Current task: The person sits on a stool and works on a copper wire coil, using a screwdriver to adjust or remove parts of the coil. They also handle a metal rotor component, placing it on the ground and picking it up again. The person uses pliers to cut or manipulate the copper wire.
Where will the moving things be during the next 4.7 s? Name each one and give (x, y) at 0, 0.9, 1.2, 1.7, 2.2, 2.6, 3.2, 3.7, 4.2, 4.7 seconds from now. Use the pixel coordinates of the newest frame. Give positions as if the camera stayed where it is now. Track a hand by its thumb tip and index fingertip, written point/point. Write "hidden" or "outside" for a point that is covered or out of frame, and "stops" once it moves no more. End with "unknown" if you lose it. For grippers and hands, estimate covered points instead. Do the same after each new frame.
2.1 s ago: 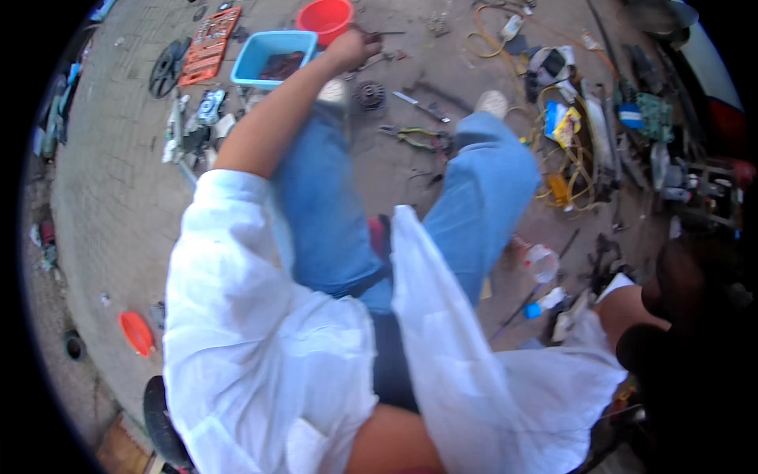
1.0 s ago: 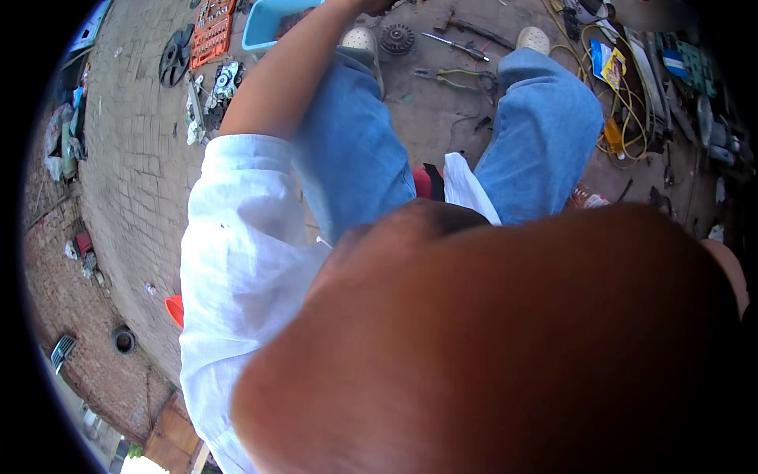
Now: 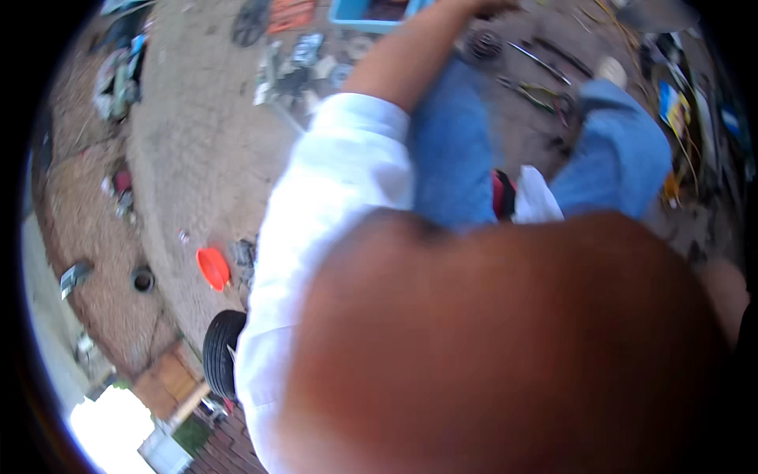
copper wire coil bundle: hidden outside (551, 5) outside outside outside (522, 0) (550, 25) outside (525, 23)
left hand: (523, 6)/(502, 3) outside (564, 5)/outside outside outside outside (551, 6)/(546, 2) (550, 48)/(558, 24) (511, 11)/outside (520, 49)/(526, 14)
right hand: (523, 347)/(534, 324) (552, 13)/(523, 8) (567, 23)/(548, 15) outside unknown

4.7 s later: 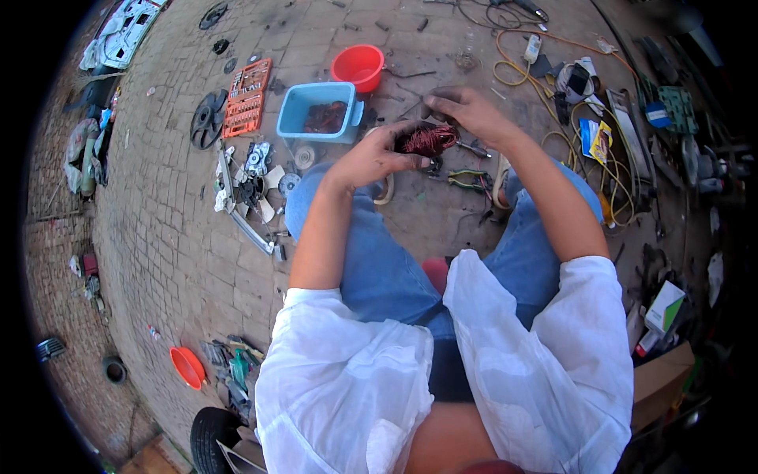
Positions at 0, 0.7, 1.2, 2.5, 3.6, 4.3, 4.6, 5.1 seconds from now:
copper wire coil bundle: (428, 140) (408, 106) (409, 101) (429, 103) (398, 91) (389, 94) (402, 106) (437, 134)
left hand: (424, 168)/(428, 127) (413, 126)/(404, 107) (417, 121)/(404, 99) (431, 118)/(420, 86) (394, 94)/(397, 84) (390, 105)/(380, 87) (405, 120)/(392, 99) (428, 151)/(427, 125)
right hand: (428, 101)/(420, 106) (432, 140)/(439, 141) (432, 128)/(435, 128) (451, 86)/(441, 101) (432, 110)/(435, 114) (449, 128)/(448, 122) (452, 115)/(452, 109) (436, 108)/(433, 102)

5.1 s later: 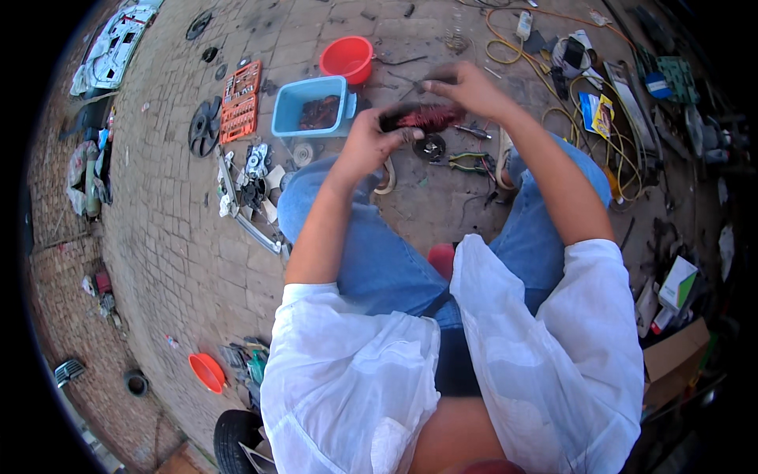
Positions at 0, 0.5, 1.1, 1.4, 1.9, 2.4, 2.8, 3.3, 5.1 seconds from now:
copper wire coil bundle: (429, 118) (395, 107) (398, 105) (384, 128) (429, 156) (401, 109) (412, 104) (444, 154) (429, 91)
round slotted metal rotor: (429, 147) (429, 147) (429, 147) (429, 147) (422, 148) (419, 149) (424, 189) stops
left hand: (421, 137)/(418, 111) (388, 120)/(383, 101) (392, 121)/(383, 107) (375, 136)/(372, 130) (417, 162)/(419, 145) (398, 118)/(393, 107) (403, 117)/(399, 95) (429, 164)/(434, 139) (421, 117)/(417, 85)
right hand: (426, 92)/(423, 86) (412, 131)/(408, 126) (415, 125)/(411, 129) (405, 154)/(401, 149) (427, 146)/(421, 145) (427, 137)/(422, 140) (421, 121)/(428, 118) (433, 135)/(432, 116) (450, 92)/(448, 98)

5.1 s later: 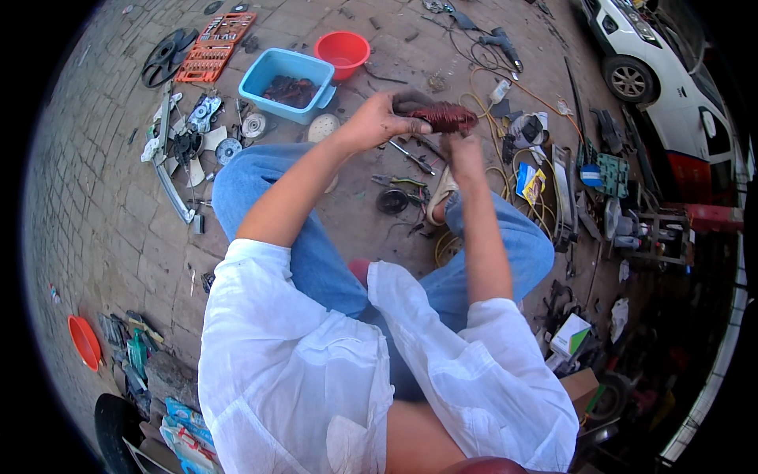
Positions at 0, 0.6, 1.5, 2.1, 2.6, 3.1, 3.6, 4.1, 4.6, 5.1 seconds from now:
copper wire coil bundle: (443, 117) (429, 166) (417, 145) (449, 124) (466, 95) (440, 108) (452, 133) (398, 78) (426, 155) (419, 108)
round slotted metal rotor: (393, 201) (393, 201) (397, 205) (396, 185) (370, 194) (366, 188) (360, 182) (380, 200) (396, 203) (404, 204)
left hand: (428, 135)/(432, 107) (409, 170)/(427, 148) (404, 146)/(410, 137) (430, 135)/(434, 110) (457, 110)/(446, 87) (426, 118)/(427, 99) (433, 142)/(440, 119) (394, 91)/(385, 73) (405, 151)/(427, 134) (406, 117)/(410, 99)
right hand: (445, 124)/(438, 128) (434, 148)/(431, 147) (432, 150)/(436, 152) (435, 141)/(429, 138) (464, 118)/(460, 122) (445, 129)/(451, 122) (439, 145)/(432, 140) (421, 163)/(415, 165) (465, 122)/(463, 123) (418, 144)/(417, 146)

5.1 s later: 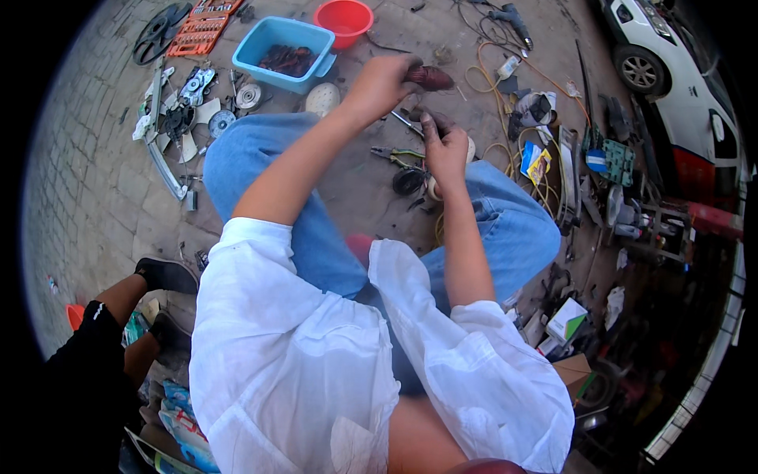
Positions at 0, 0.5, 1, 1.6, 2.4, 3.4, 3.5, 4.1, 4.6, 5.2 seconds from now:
copper wire coil bundle: (429, 78) (438, 125) (417, 87) (427, 129) (421, 117) (431, 121) (431, 139) (425, 77) (419, 135) (410, 94)
round slotted metal rotor: (409, 181) (400, 179) (401, 181) (367, 179) (381, 189) (404, 170) (400, 171) (388, 174) (412, 160) (378, 147)
left hand: (414, 88)/(419, 68) (417, 122)/(441, 106) (405, 87)/(399, 78) (418, 115)/(436, 106) (414, 107)/(418, 101) (416, 114)/(428, 97) (417, 126)/(433, 111) (411, 80)/(410, 63) (409, 120)/(425, 107) (398, 93)/(402, 78)
right hand: (425, 117)/(424, 119) (450, 111)/(450, 109) (417, 144)/(411, 145) (452, 113)/(453, 114) (440, 119)/(439, 121) (448, 119)/(449, 119) (451, 121)/(451, 121) (429, 129)/(425, 129) (442, 112)/(441, 113) (409, 130)/(405, 130)

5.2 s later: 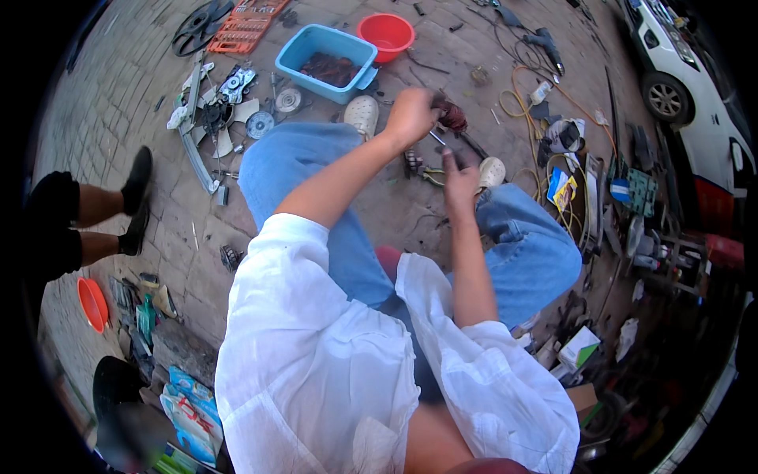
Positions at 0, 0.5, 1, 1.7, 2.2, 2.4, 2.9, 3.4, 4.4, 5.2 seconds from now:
copper wire coil bundle: (450, 115) (442, 169) (463, 150) (461, 144) (493, 149) (500, 150) (452, 171) (453, 168) (453, 163) (433, 202)
round slotted metal rotor: (411, 162) (436, 212) (433, 210) (401, 202) (464, 165) (448, 181) (413, 161) stops
left hand: (439, 113)/(443, 99) (435, 154)/(450, 147) (458, 152)/(442, 143) (455, 136)/(456, 133) (473, 140)/(481, 126) (486, 147)/(490, 133) (331, 76)/(328, 69) (337, 87)/(333, 86) (403, 131)/(413, 96) (441, 210)/(443, 194)
right hand: (447, 149)/(443, 150) (458, 159)/(462, 149) (449, 188)/(450, 182) (475, 162)/(472, 164) (484, 157)/(488, 143) (507, 151)/(502, 146) (466, 157)/(453, 167) (464, 161)/(454, 167) (455, 158)/(449, 159) (417, 211)/(425, 201)

